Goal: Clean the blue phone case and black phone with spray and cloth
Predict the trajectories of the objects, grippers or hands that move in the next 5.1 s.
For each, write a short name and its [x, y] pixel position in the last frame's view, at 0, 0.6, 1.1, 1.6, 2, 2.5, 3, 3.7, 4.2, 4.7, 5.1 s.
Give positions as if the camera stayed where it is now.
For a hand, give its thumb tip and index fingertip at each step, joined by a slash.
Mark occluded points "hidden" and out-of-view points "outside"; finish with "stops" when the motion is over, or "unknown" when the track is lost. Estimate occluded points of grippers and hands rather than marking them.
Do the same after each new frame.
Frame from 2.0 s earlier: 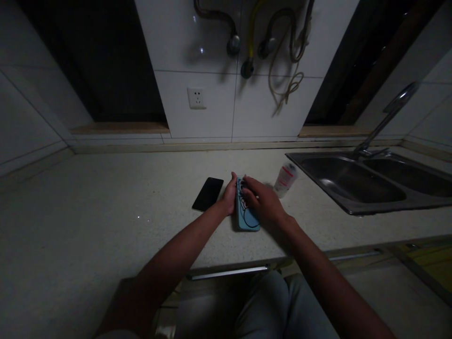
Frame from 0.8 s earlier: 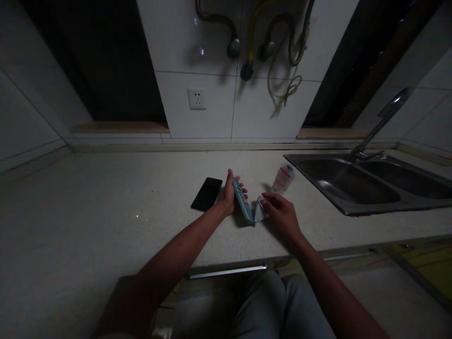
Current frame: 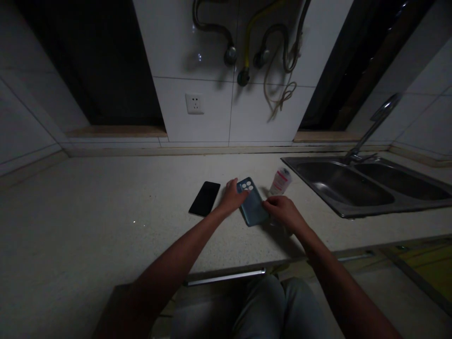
black phone with white back: [204, 199] [207, 200] [219, 191] [240, 206] [238, 205] [238, 203] [238, 199] [239, 206] [240, 212] [237, 197] [236, 199]
small white cloth: [260, 215] [263, 217] [265, 219] [252, 181] [233, 183] [243, 200] [230, 187] [249, 189] [232, 181] [232, 203] [249, 212]
left hand: [248, 190]/[240, 179] [220, 199]/[208, 190] [228, 184]/[228, 184] [230, 179]/[250, 189] [224, 178]/[246, 183] [229, 181]/[247, 187] [223, 179]/[248, 183] [229, 182]/[248, 187] [224, 178]/[244, 181] stops
right hand: [262, 203]/[264, 212] [266, 210]/[266, 215] [260, 204]/[259, 208] [255, 185]/[256, 170] [234, 201]/[224, 192] [245, 222]/[236, 209] [227, 215]/[226, 196] [239, 213]/[240, 194] [227, 196]/[224, 189] [235, 227]/[223, 220] [257, 221]/[244, 214]

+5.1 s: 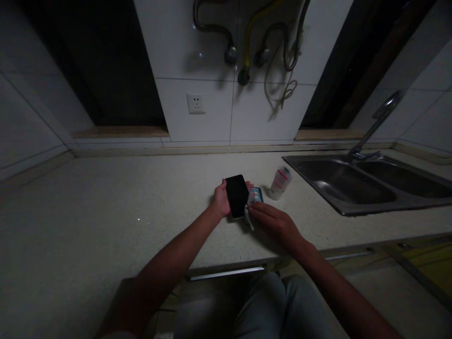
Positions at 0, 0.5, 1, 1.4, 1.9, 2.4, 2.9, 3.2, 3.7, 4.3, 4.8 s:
small white cloth: [249, 209] [242, 189] [241, 179] [237, 193] [251, 195] [265, 198] [232, 181] [228, 202] [246, 191] [228, 190] [243, 209]
right hand: [257, 218]/[245, 211] [247, 194]/[245, 181] [241, 188]/[235, 182] [234, 214]/[232, 197] [248, 203]/[246, 198] [270, 195]/[273, 193] [237, 192]/[228, 186] [238, 217]/[224, 211] [248, 206]/[241, 193] [225, 220]/[220, 201] [251, 224]/[239, 221]

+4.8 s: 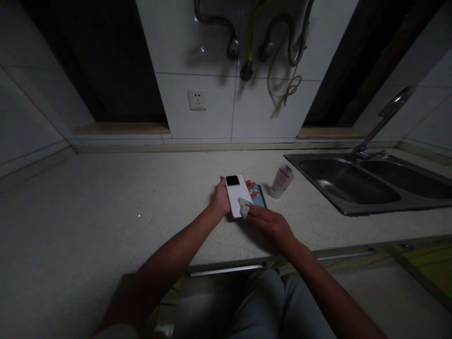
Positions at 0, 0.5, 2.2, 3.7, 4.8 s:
blue phone case: [258, 199] [258, 199] [253, 204] [246, 199] [245, 196]
small white cloth: [244, 207] [228, 205] hidden [263, 221] [260, 216]
left hand: [223, 176]/[244, 176] [222, 176]/[243, 176] [241, 186]/[234, 183] [234, 175]/[236, 179] [234, 176]/[235, 181]
right hand: [251, 222]/[239, 219] [233, 219]/[224, 217] [260, 206]/[259, 205] [251, 207]/[249, 214] [246, 211]/[247, 204]

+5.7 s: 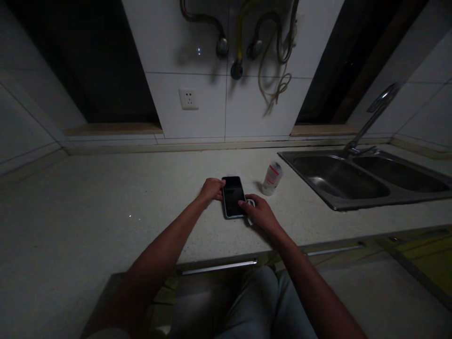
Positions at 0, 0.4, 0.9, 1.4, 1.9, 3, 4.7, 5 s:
small white cloth: [251, 209] [251, 208] [251, 206] [249, 205] [264, 189] [270, 199] [270, 199] [286, 202]
clear cleaner bottle with pink label: [272, 178] [272, 178] [272, 178] [272, 178] [272, 178] [254, 171] hidden [292, 178]
left hand: [227, 182]/[225, 187] [227, 183]/[225, 188] [225, 184]/[223, 191] [224, 185]/[219, 190] [210, 180]/[210, 182] [231, 171]/[231, 172] [265, 203]/[269, 199] [268, 200]/[269, 203]
right hand: [240, 201]/[240, 199] [240, 204]/[242, 199] [240, 205]/[240, 200] [242, 203]/[241, 199] [260, 188]/[257, 183] [258, 169]/[258, 167] unknown

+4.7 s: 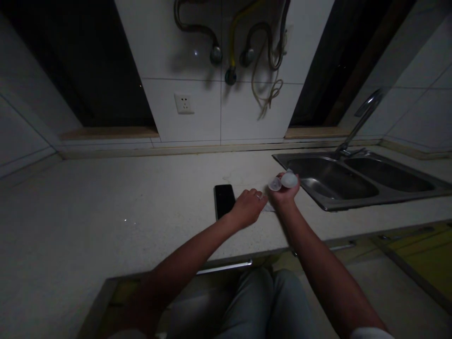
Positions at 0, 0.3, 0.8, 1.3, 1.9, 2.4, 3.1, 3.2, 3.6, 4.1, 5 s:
small white cloth: [268, 205] [271, 205] [265, 205] [243, 193] [242, 191] [241, 195] [241, 191] [241, 191] [244, 195] [248, 199] [252, 209]
clear cleaner bottle with pink label: hidden [284, 180] [281, 180] [276, 178] [269, 177] [268, 179] [272, 175] [274, 174] [269, 175] [274, 176] [273, 177]
left hand: [258, 205]/[262, 201] [261, 202]/[262, 205] [264, 211]/[261, 211] [245, 178]/[247, 184] [241, 185]/[244, 185] [242, 187]/[243, 188] [234, 181]/[237, 182] [235, 182]/[238, 182] [242, 190]/[242, 186] [244, 193]/[243, 189] [255, 190]/[254, 183]

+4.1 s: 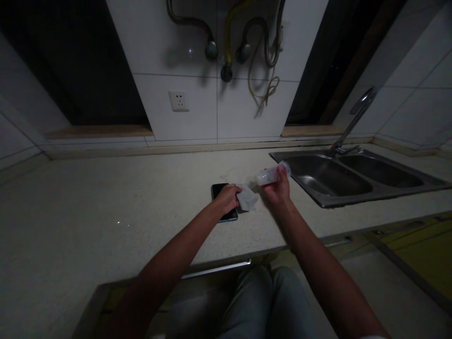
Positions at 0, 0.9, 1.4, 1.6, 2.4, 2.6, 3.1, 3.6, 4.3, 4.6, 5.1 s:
blue phone case: [225, 204] [225, 204] [225, 204] [225, 204] [225, 204] [225, 204] [225, 204] [225, 204] [219, 189] [219, 195] [216, 195]
small white cloth: [247, 198] [251, 207] stops
left hand: [243, 192]/[242, 188] [254, 188]/[253, 181] [254, 191]/[253, 185] [254, 192]/[254, 188] [217, 181]/[213, 176] [210, 181]/[206, 180] [209, 188]/[206, 196] [212, 189]/[209, 196] [225, 192]/[217, 183] [224, 187]/[228, 188] [206, 175]/[222, 186]
right hand: [278, 166]/[279, 168] [283, 166]/[279, 168] [265, 171]/[272, 171] [266, 175]/[272, 175] [271, 171]/[279, 171] [267, 173]/[274, 172] [278, 182]/[278, 181] [237, 192]/[235, 193] [233, 191]/[229, 187] [234, 188]/[231, 187] [244, 182]/[241, 186]

